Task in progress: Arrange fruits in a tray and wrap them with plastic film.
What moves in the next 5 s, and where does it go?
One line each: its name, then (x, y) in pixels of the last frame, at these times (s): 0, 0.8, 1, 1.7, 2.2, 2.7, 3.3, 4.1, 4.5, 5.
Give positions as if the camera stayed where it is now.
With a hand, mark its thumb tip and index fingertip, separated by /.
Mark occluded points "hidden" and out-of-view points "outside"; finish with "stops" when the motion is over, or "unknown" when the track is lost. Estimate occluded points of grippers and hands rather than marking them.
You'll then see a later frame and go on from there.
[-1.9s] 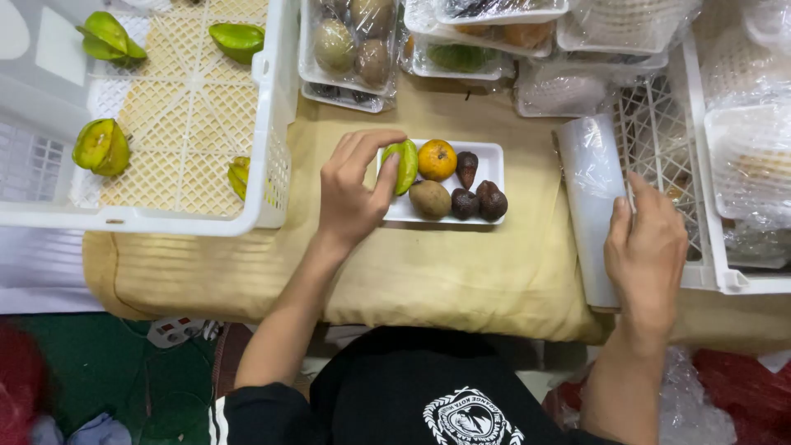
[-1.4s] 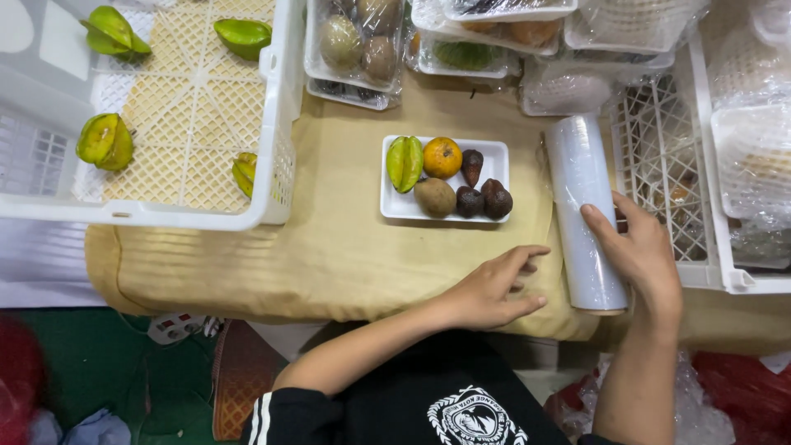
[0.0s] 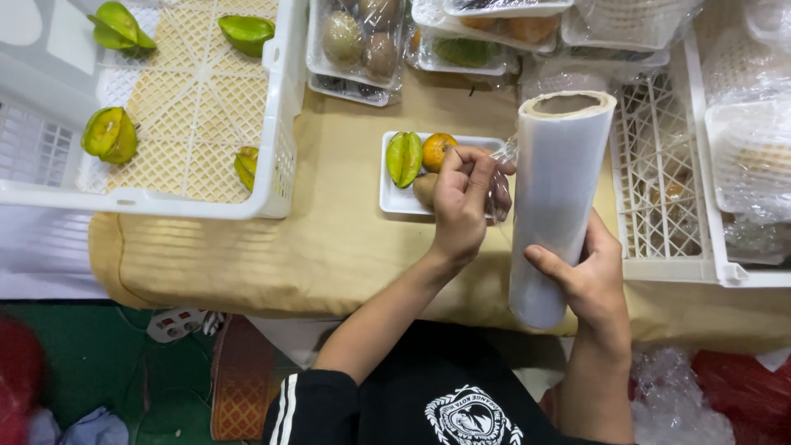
roll of plastic film: (556, 208) (559, 202) (553, 210) (558, 191) (568, 169) (570, 170) (565, 179) (548, 188) (566, 188) (557, 186)
left hand: (487, 159)/(491, 163) (490, 159)/(501, 161) (506, 170)/(502, 172) (481, 170)/(498, 172) (487, 193)/(489, 205) (466, 182)/(466, 187) (461, 186)/(471, 147) (436, 191)/(445, 147) (415, 188)/(414, 147) (378, 175)/(371, 129)
right hand: (527, 247)/(554, 208) (530, 222)/(586, 168) (531, 227)/(578, 172) (526, 225)/(558, 180) (524, 199)/(561, 171) (521, 194)/(572, 155) (530, 196)/(569, 139) (530, 219)/(552, 155) (545, 212)/(575, 147) (531, 197)/(565, 147)

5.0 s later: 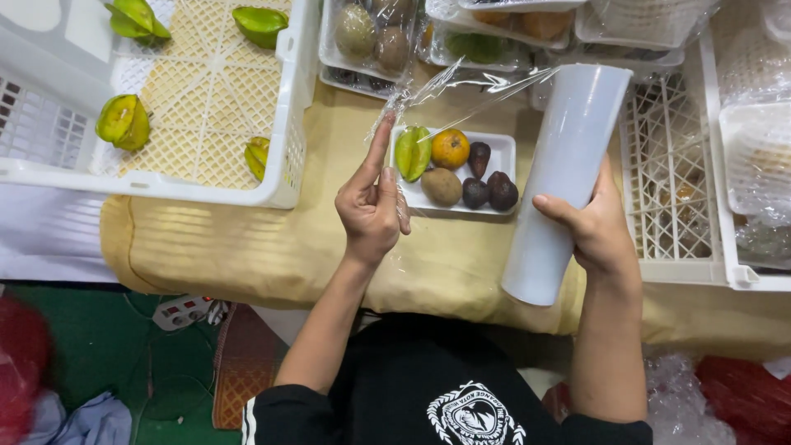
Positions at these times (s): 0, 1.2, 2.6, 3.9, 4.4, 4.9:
roll of plastic film: (562, 183) (569, 195) (573, 200) (568, 195) stops
left hand: (384, 167)/(379, 120) (336, 159)/(337, 112) (348, 178)/(357, 133) (449, 169)/(405, 131) (429, 167)/(388, 131) (407, 156)/(384, 116)
right hand: (536, 194)/(572, 145) (554, 201)/(612, 140) (568, 182)/(608, 145) (516, 183)/(543, 142) (499, 182)/(519, 156) (519, 182)/(529, 153)

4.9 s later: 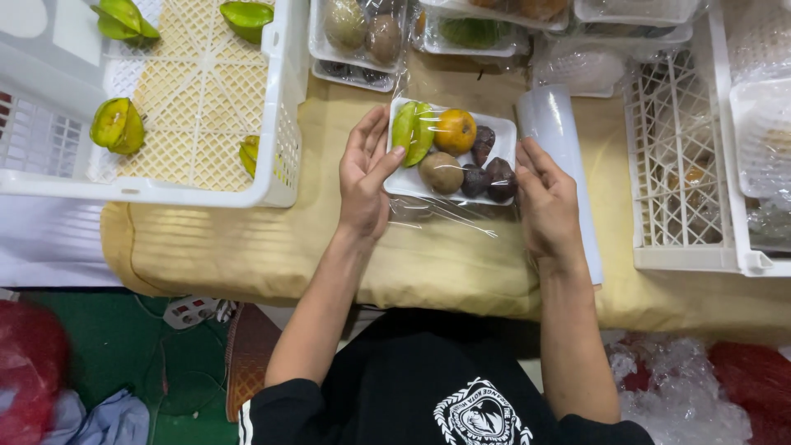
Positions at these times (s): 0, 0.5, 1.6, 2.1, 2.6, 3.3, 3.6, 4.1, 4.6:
roll of plastic film: (564, 185) (564, 185) (505, 179) (429, 192) (389, 199) (389, 199) (389, 199) (364, 195) (358, 183)
white foam tray of mixed fruit: (451, 153) (455, 156) (519, 151) (479, 151) (481, 147) (475, 157) (490, 162) (507, 166) (550, 186)
green starfruit: (412, 132) (412, 137) (437, 131) (397, 138) (402, 145) (411, 145) (432, 150) (446, 157) (488, 184)
left hand: (403, 151)/(378, 110) (436, 148)/(417, 126) (456, 126)/(452, 132) (410, 128)/(410, 139) (414, 136)/(417, 147) (369, 148)/(434, 136) (364, 166)/(369, 131) (388, 192)/(340, 144) (362, 173)/(347, 137)
right hand: (520, 172)/(529, 142) (522, 178)/(534, 142) (584, 166)/(586, 126) (556, 151)/(546, 116) (597, 136)/(548, 106) (542, 145)/(533, 105) (558, 149)/(545, 106) (571, 154)/(552, 114) (608, 179)/(598, 138)

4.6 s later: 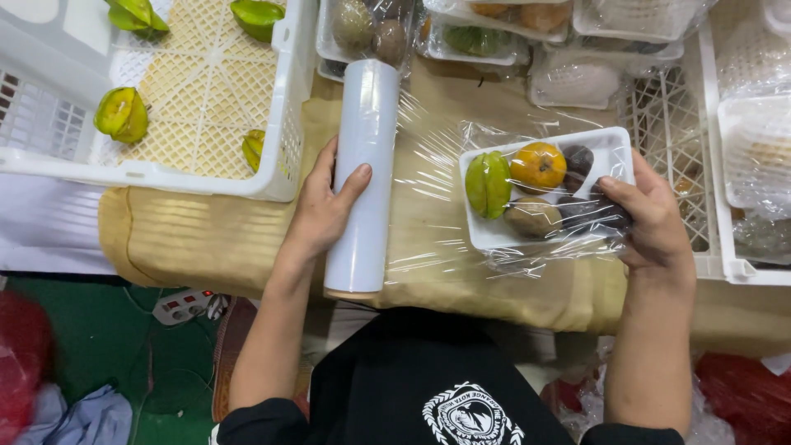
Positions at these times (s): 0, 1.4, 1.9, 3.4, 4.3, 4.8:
roll of plastic film: (362, 177) (424, 146) (415, 142) (525, 176) (540, 187) (557, 187)
white foam tray of mixed fruit: (548, 189) (407, 175) (406, 184) stops
green starfruit: (488, 184) hidden hidden hidden (361, 171) (361, 171)
left hand: (366, 168)/(353, 133) (411, 116)/(407, 81) (389, 122)/(391, 90) (409, 203)/(383, 137) (449, 208)/(446, 151) (454, 228)/(451, 153)
right hand: (604, 183)/(595, 144) (438, 179)/(467, 137) (460, 129)/(430, 111) (511, 170)/(556, 118) (530, 182)/(556, 136) (550, 178)/(571, 138)

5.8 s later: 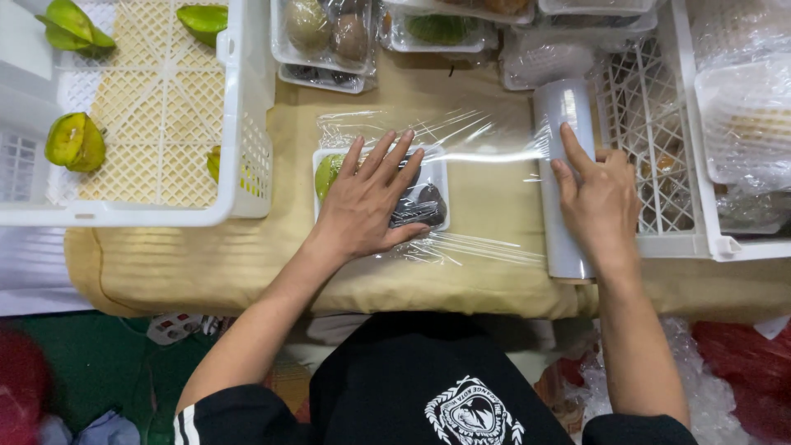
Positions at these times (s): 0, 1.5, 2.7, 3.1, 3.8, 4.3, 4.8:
left hand: (431, 232)/(423, 154) (511, 184)/(540, 188) (508, 188)/(522, 193) (532, 204)/(535, 196) (530, 201)/(538, 193) (527, 222)/(527, 212) (514, 234)/(509, 232)
right hand: (557, 164)/(564, 130) (569, 194)/(553, 190) (544, 198)/(549, 190) (555, 183)/(571, 159) (546, 179)/(592, 117) stops

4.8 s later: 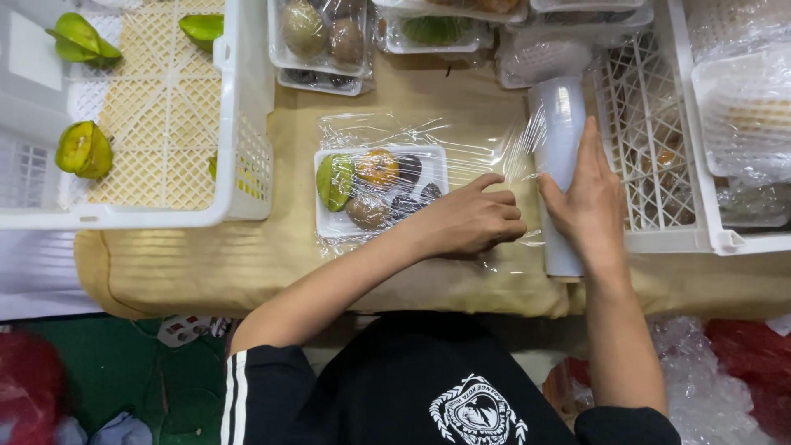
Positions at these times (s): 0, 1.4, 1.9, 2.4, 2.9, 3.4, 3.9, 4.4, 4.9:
roll of plastic film: (562, 179) (568, 178) (568, 177) (573, 180) (575, 179) (578, 179) stops
left hand: (512, 234)/(508, 232) (520, 198)/(508, 177) (480, 174)/(483, 185) (474, 184)/(481, 190) (477, 187)/(483, 183) (502, 136)/(507, 144) (496, 133)/(506, 132) (483, 138)/(491, 146) (482, 148)/(491, 154)
right hand: (542, 180)/(590, 119) (551, 181)/(540, 130) (523, 153)/(509, 128) (521, 159)/(512, 113) (544, 119)/(536, 102) (575, 122)/(550, 99) (523, 125)/(524, 86) (543, 86)/(546, 86) (572, 95)/(565, 77)

